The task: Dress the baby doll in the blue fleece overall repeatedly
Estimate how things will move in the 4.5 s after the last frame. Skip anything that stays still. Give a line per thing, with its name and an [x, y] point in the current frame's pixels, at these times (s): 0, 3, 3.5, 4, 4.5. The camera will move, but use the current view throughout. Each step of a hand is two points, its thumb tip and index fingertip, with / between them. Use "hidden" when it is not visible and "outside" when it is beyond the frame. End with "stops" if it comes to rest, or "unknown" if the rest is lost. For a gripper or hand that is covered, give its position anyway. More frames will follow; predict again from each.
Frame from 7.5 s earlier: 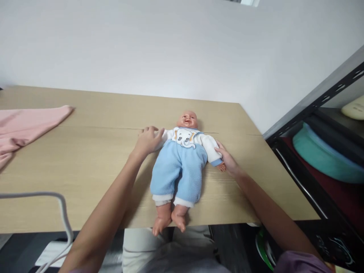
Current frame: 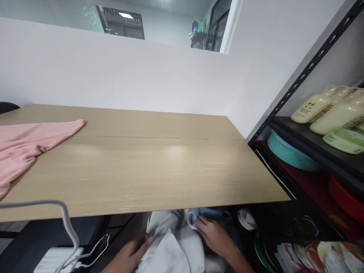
baby doll in white outfit: [173, 250] [179, 185] [177, 168] [176, 154] [176, 153]
right hand: [199, 228]/[193, 228] [196, 169]/[197, 161] [191, 153]/[190, 154] [194, 158]/[197, 153] [196, 158]/[200, 151]

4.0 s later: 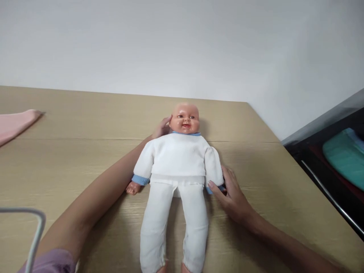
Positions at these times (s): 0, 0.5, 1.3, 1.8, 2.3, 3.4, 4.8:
left hand: [173, 113]/[193, 117] [174, 113]/[188, 120] [176, 117]/[185, 121] [175, 118]/[182, 121] [176, 118]/[185, 123] [177, 117]/[185, 122] outside
right hand: [209, 182]/[212, 168] [212, 182]/[217, 165] [212, 181]/[216, 165] [212, 181]/[216, 165] [212, 181]/[216, 165] [211, 182]/[215, 163] [254, 202]/[270, 178]

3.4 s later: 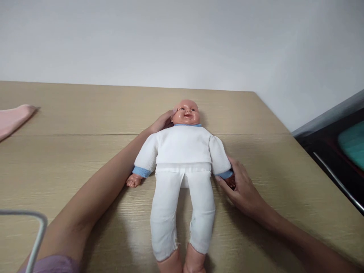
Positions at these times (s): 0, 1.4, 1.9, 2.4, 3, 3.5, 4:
blue fleece overall: hidden outside outside outside hidden [219, 241] [205, 226]
right hand: [218, 176]/[222, 157] [267, 199]/[286, 173] [262, 268]/[257, 260] [239, 256]/[238, 252] unknown

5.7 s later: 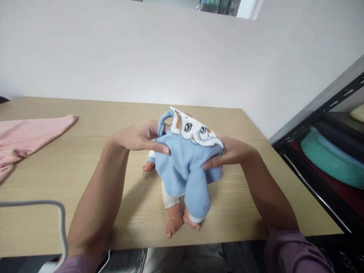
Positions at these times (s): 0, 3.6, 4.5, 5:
blue fleece overall: [189, 159] [187, 231] [188, 202] [192, 201]
left hand: [171, 158]/[168, 150] [168, 222]/[164, 222] [167, 201]/[170, 197] [161, 180]/[161, 183]
right hand: [202, 170]/[190, 158] [179, 219]/[171, 207] [185, 200]/[184, 196] [202, 195]/[203, 184]

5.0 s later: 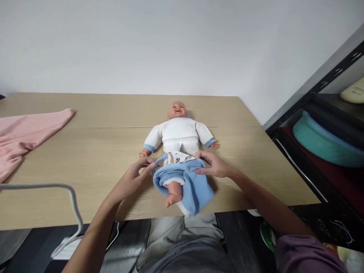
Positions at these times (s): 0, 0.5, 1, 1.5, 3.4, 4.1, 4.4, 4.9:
blue fleece overall: [185, 180] [189, 184] [192, 179] [191, 178] [190, 167] [193, 175] [196, 185] [198, 184]
left hand: [157, 163]/[157, 167] [199, 167]/[190, 160] [189, 168]/[198, 159] [189, 172]/[195, 171] [179, 174]/[197, 166] [195, 177]/[199, 171] [195, 185]/[196, 176] [194, 186]/[197, 172]
right hand: [193, 175]/[196, 166] [200, 178]/[195, 155] [207, 170]/[204, 163] [210, 193]/[211, 187] [210, 175]/[201, 177] [201, 181]/[201, 170] [211, 193]/[214, 192] [209, 185]/[210, 181]

